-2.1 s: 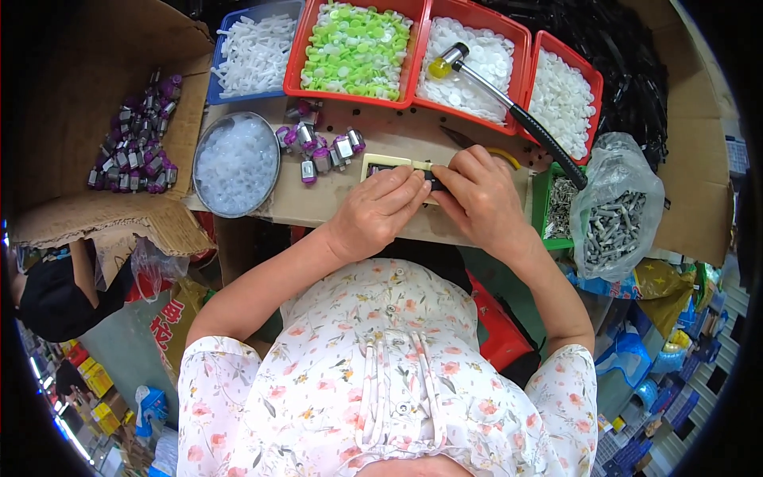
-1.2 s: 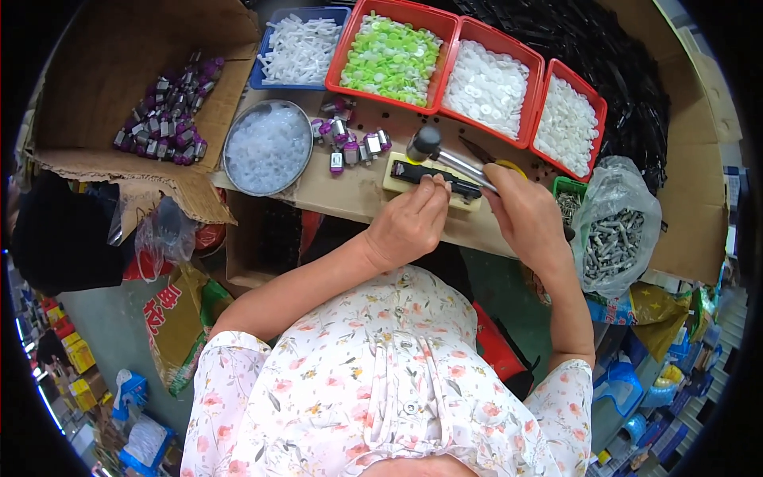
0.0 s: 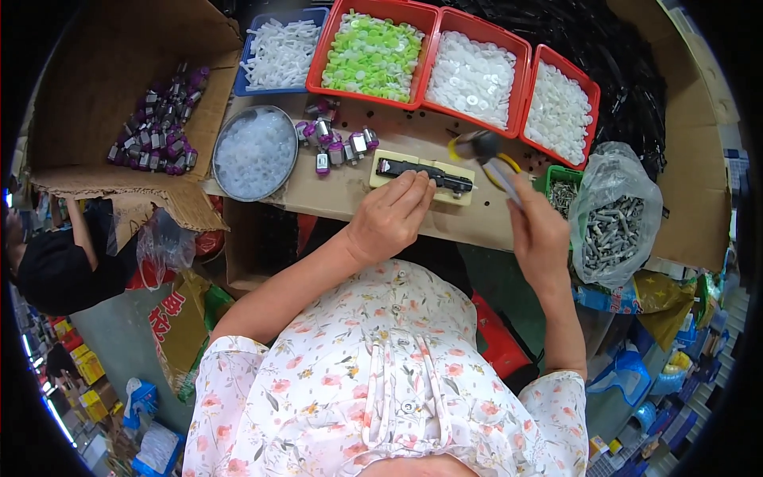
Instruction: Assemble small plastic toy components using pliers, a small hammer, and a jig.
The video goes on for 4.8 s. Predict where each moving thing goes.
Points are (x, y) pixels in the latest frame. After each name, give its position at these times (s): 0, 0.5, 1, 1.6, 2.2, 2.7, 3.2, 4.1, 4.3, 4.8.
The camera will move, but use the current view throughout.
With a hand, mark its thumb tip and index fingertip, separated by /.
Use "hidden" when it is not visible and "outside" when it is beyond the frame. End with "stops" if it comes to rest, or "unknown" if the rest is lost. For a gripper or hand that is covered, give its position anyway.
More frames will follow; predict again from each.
small mallet with yellow and black head: (513, 193) (503, 213) (501, 212) (490, 203) (519, 215) (510, 220) (506, 217) (518, 206) (501, 213) (510, 207)
left hand: (418, 199)/(431, 183) (417, 202)/(427, 180) (416, 202)/(427, 182) (397, 194)/(410, 176) (420, 202)/(432, 182) (444, 207)/(454, 189) (442, 213)/(455, 190) (441, 213)/(455, 191) stops
right hand: (513, 204)/(511, 176) (511, 223)/(508, 196) (508, 225)/(505, 200) (495, 213)/(491, 183) (519, 224)/(523, 196) (511, 229)/(511, 205) (512, 227)/(511, 202) (522, 219)/(523, 189) (513, 225)/(508, 199) (515, 221)/(514, 194)

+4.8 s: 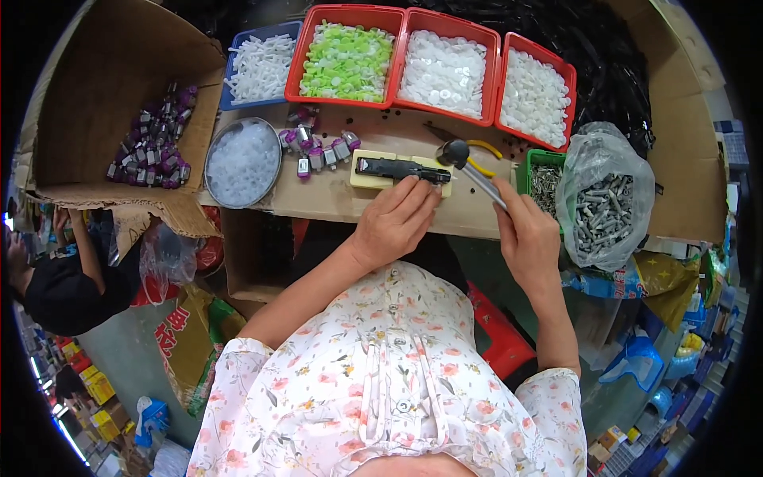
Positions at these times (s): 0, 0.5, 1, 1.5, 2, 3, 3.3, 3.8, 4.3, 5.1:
small mallet with yellow and black head: (494, 194) (494, 202) (486, 175) (507, 194) (487, 208) (491, 86) (473, 97) stops
yellow-handled pliers: (460, 142) (460, 142) (460, 142) (460, 142) (460, 142) (460, 142) (461, 139) (461, 142) (487, 129) (459, 176)
black plastic assembly with white tip: (403, 171) (405, 169) (406, 170) (407, 170) (406, 168) (395, 143) (375, 155) (374, 167) (430, 186) (390, 172)
left hand: (426, 212)/(437, 190) (394, 191)/(401, 171) (391, 193)/(397, 174) (395, 192)/(399, 175) (392, 189)/(400, 173) (392, 153)/(393, 127) (378, 145)/(396, 126) (390, 179)/(399, 164) (447, 200)/(457, 182) (412, 182)/(412, 161)
right hand: (500, 209)/(496, 182) (496, 214)/(497, 182) (492, 194)/(491, 158) (512, 208)/(511, 180) (492, 218)/(486, 193) (497, 121)/(499, 106) (475, 167)/(481, 153) (487, 174)/(491, 170) (514, 173)/(470, 152) (475, 211)/(462, 183)

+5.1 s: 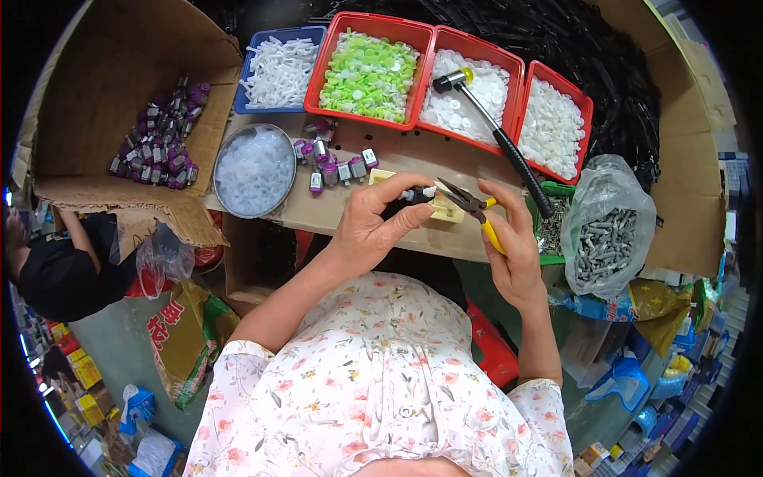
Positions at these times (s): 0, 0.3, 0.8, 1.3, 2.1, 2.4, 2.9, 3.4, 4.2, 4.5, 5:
yellow-handled pliers: (476, 207) (473, 218) (469, 236) (465, 251) (473, 174) (469, 183) stops
black plastic assembly with white tip: (408, 198) (419, 204) (418, 224) (395, 263) hidden hidden hidden hidden hidden hidden hidden
black plastic housing shell: hidden hidden hidden hidden hidden hidden (331, 1) (412, 186) (414, 187) (407, 191) (405, 191)
left hand: (430, 211)/(430, 188) (440, 217)/(436, 191) (436, 233)/(425, 212) (421, 240)/(421, 272) (367, 140)/(369, 128) outside outside (367, 197)/(378, 187) (391, 225)/(400, 213) (380, 203)/(383, 188) (371, 209)/(379, 187)
right hand: (484, 239)/(476, 213) (475, 245)/(480, 221) (476, 254)/(476, 234) (485, 257)/(475, 240) (477, 188)/(479, 165) (493, 200)/(484, 165) (480, 217)/(477, 174) (445, 203)/(446, 191) (446, 199)/(439, 183) (444, 201)/(433, 186) (441, 204)/(430, 186)

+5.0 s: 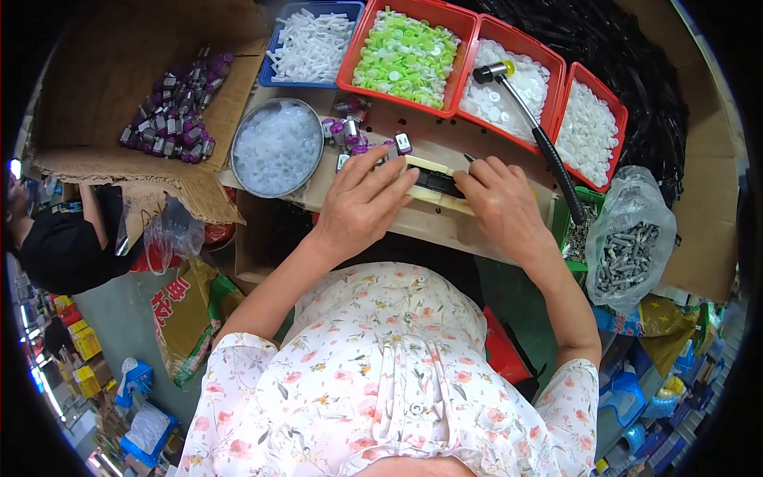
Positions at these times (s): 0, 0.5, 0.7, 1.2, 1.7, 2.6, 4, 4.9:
black plastic housing shell: (438, 181) hidden hidden hidden (446, 183) (449, 187) (456, 181) (456, 181)
small motor with purple cap: (403, 143) (402, 143) (402, 143) (402, 144) (423, 172) (416, 176) hidden hidden
small green plastic gear: hidden hidden hidden hidden hidden hidden (489, 180) (492, 209)
thin metal axle pin: hidden hidden hidden hidden hidden hidden (546, 224) (499, 210)
left hand: (399, 196)/(411, 174) (369, 186)/(373, 164) (371, 185)/(375, 163) (390, 143)/(392, 123) (398, 161)/(398, 143) (407, 198)/(413, 176) (478, 173)/(491, 167) (481, 207)/(490, 197)
right hand: (473, 199)/(463, 178) (392, 160)/(393, 141) (396, 163)/(394, 142) (401, 158)/(390, 125) (433, 184)/(439, 165) (537, 232)/(542, 224) (550, 235)/(553, 224) (506, 220)/(510, 209)

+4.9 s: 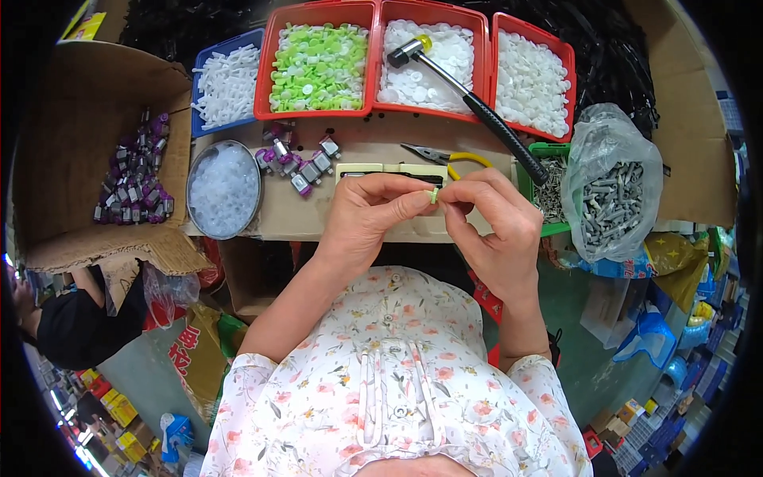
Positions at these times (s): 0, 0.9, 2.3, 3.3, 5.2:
black plastic housing shell: (391, 175) (391, 175) (367, 181) (392, 186) (392, 186)
small green plastic gear: (434, 196) (406, 208) (372, 184) (378, 182) (378, 182)
thin metal axle pin: (440, 196) (409, 206) hidden hidden hidden
left hand: (419, 198)/(429, 183) (408, 226)/(408, 190) (378, 212)/(376, 189) (395, 87)/(396, 88) (419, 190)/(423, 175)
right hand: (452, 203)/(449, 192) (423, 210)/(418, 198) (393, 184)/(391, 173) (547, 199)/(548, 195) (441, 196)/(447, 177)

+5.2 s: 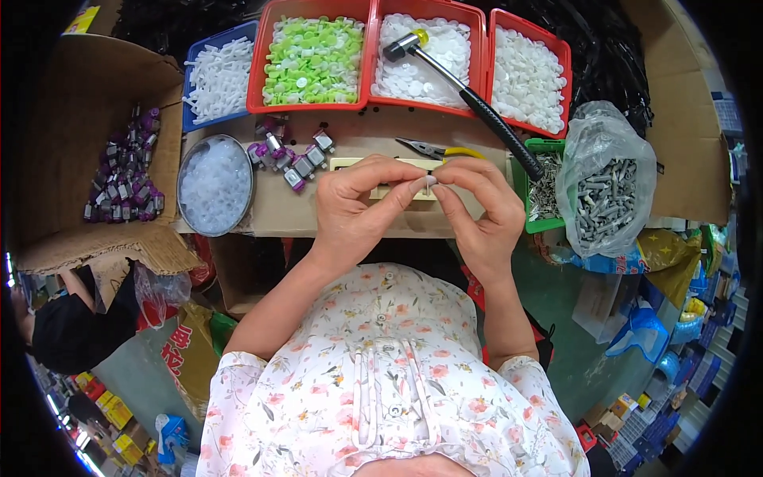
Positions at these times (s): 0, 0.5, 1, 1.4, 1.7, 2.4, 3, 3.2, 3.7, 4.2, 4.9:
black plastic housing shell: (387, 180) (387, 180) (374, 174) (375, 175) (376, 174) (388, 175) (409, 174) stops
small white plastic gear: (429, 181) (405, 193) (381, 175) (381, 175) (378, 175) hidden hidden hidden hidden hidden hidden
small white plastic gear: hidden hidden hidden hidden hidden hidden hidden hidden (525, 84) (460, 136) (456, 164)
thin metal axle pin: hidden hidden hidden hidden hidden hidden hidden (542, 193) (556, 176) (468, 140) (460, 166)
left hand: (414, 185)/(418, 170) (406, 208)/(403, 176) (375, 212)/(375, 187) (376, 208)/(378, 186) (370, 211)/(376, 187) (375, 205)/(379, 180) (492, 101)/(498, 92) (509, 91)/(511, 88) (516, 95)/(509, 86) (452, 140)/(451, 136) (439, 181)/(447, 164)
right hand: (436, 190)/(442, 172) (422, 199)/(418, 189) (394, 185)/(392, 176) (397, 187)/(391, 176) (399, 193)/(395, 182) (559, 190)/(559, 181) (550, 195)/(552, 191) (549, 195)/(554, 194) (563, 177)/(563, 175) (475, 142)/(483, 136) (461, 169)/(465, 157)

